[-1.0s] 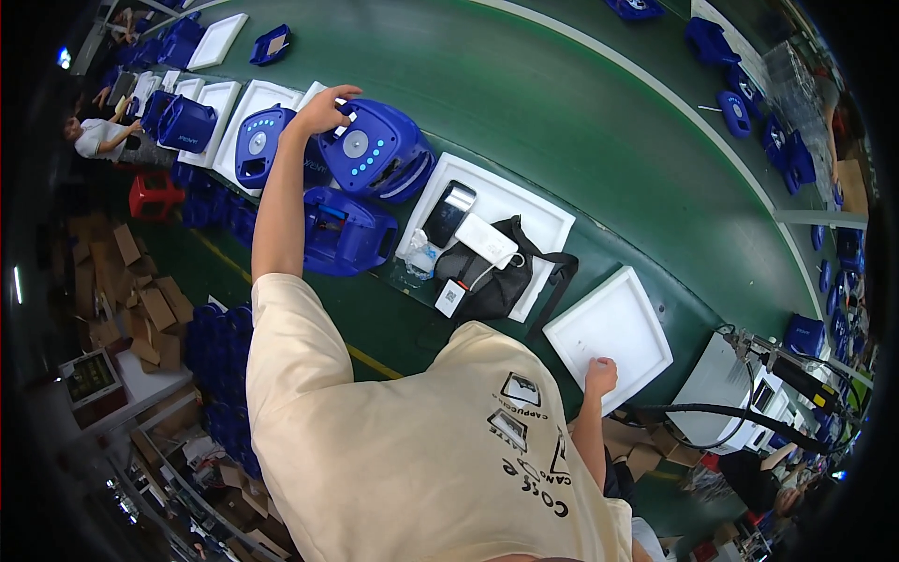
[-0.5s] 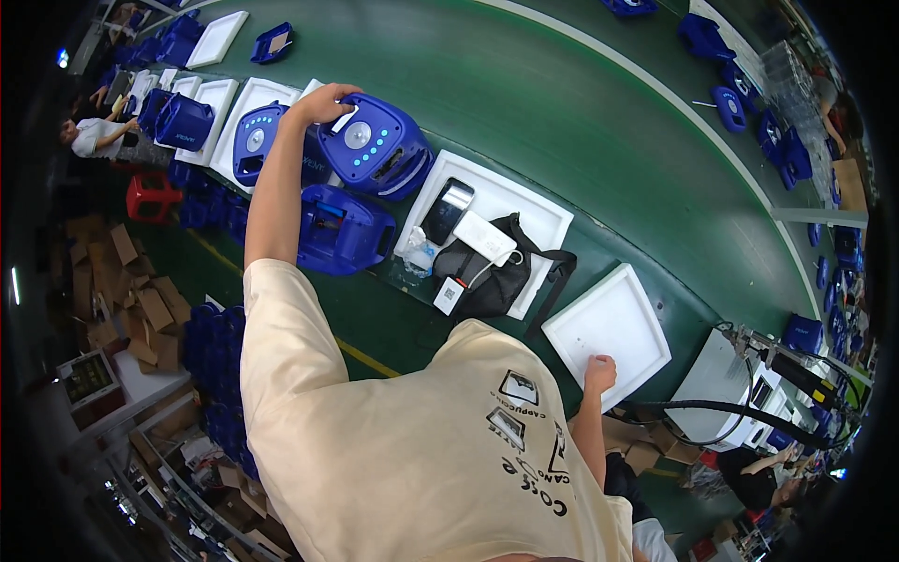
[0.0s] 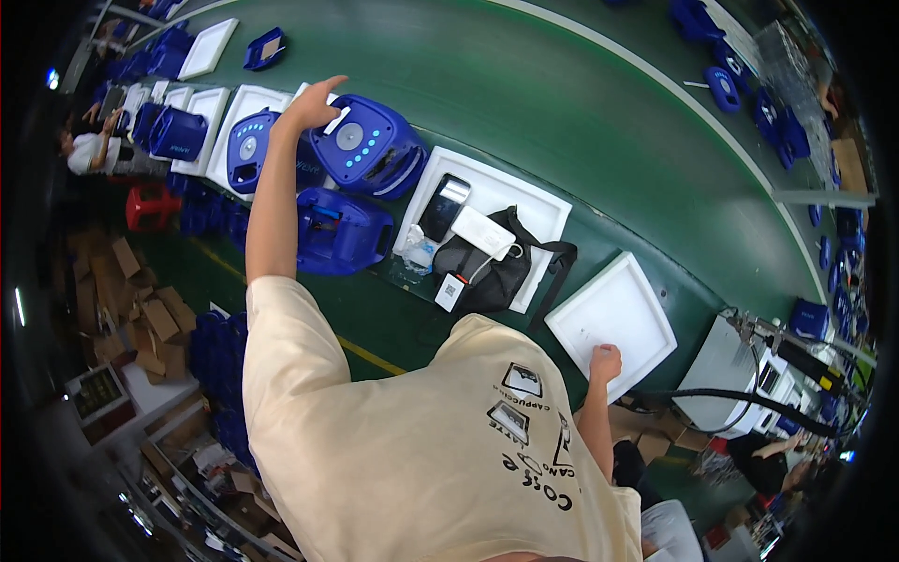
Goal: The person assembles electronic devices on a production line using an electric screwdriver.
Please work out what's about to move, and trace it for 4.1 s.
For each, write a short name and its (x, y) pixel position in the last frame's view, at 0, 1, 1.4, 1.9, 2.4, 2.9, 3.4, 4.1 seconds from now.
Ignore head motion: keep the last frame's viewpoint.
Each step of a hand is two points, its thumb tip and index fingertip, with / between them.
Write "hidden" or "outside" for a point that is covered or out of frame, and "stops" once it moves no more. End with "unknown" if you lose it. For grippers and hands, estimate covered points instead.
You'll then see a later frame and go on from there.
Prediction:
left hand: (338, 104)/(346, 73) (531, 323)/(560, 311) (530, 309)/(550, 286) (548, 328)/(560, 301) (543, 338)/(551, 298) (553, 304)/(553, 283) (559, 276)/(560, 265) (526, 273)/(521, 258)
right hand: (597, 348)/(602, 348) (565, 350)/(586, 340) (553, 350)/(575, 335) (562, 359)/(584, 339) (561, 359)/(587, 339) (564, 353)/(585, 337) (575, 368)/(590, 347) (575, 365)/(589, 345)

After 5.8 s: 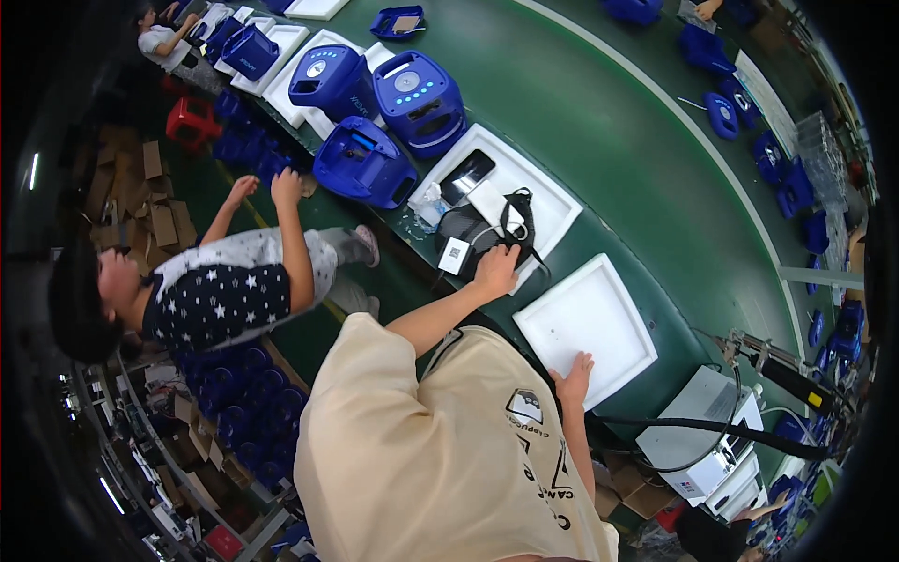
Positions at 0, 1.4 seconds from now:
black bag with strap: (482, 239) (429, 192)
left hand: (511, 271)/(515, 250) (350, 177)/(349, 168)
right hand: (552, 373)/(584, 352) (573, 386)/(590, 372)

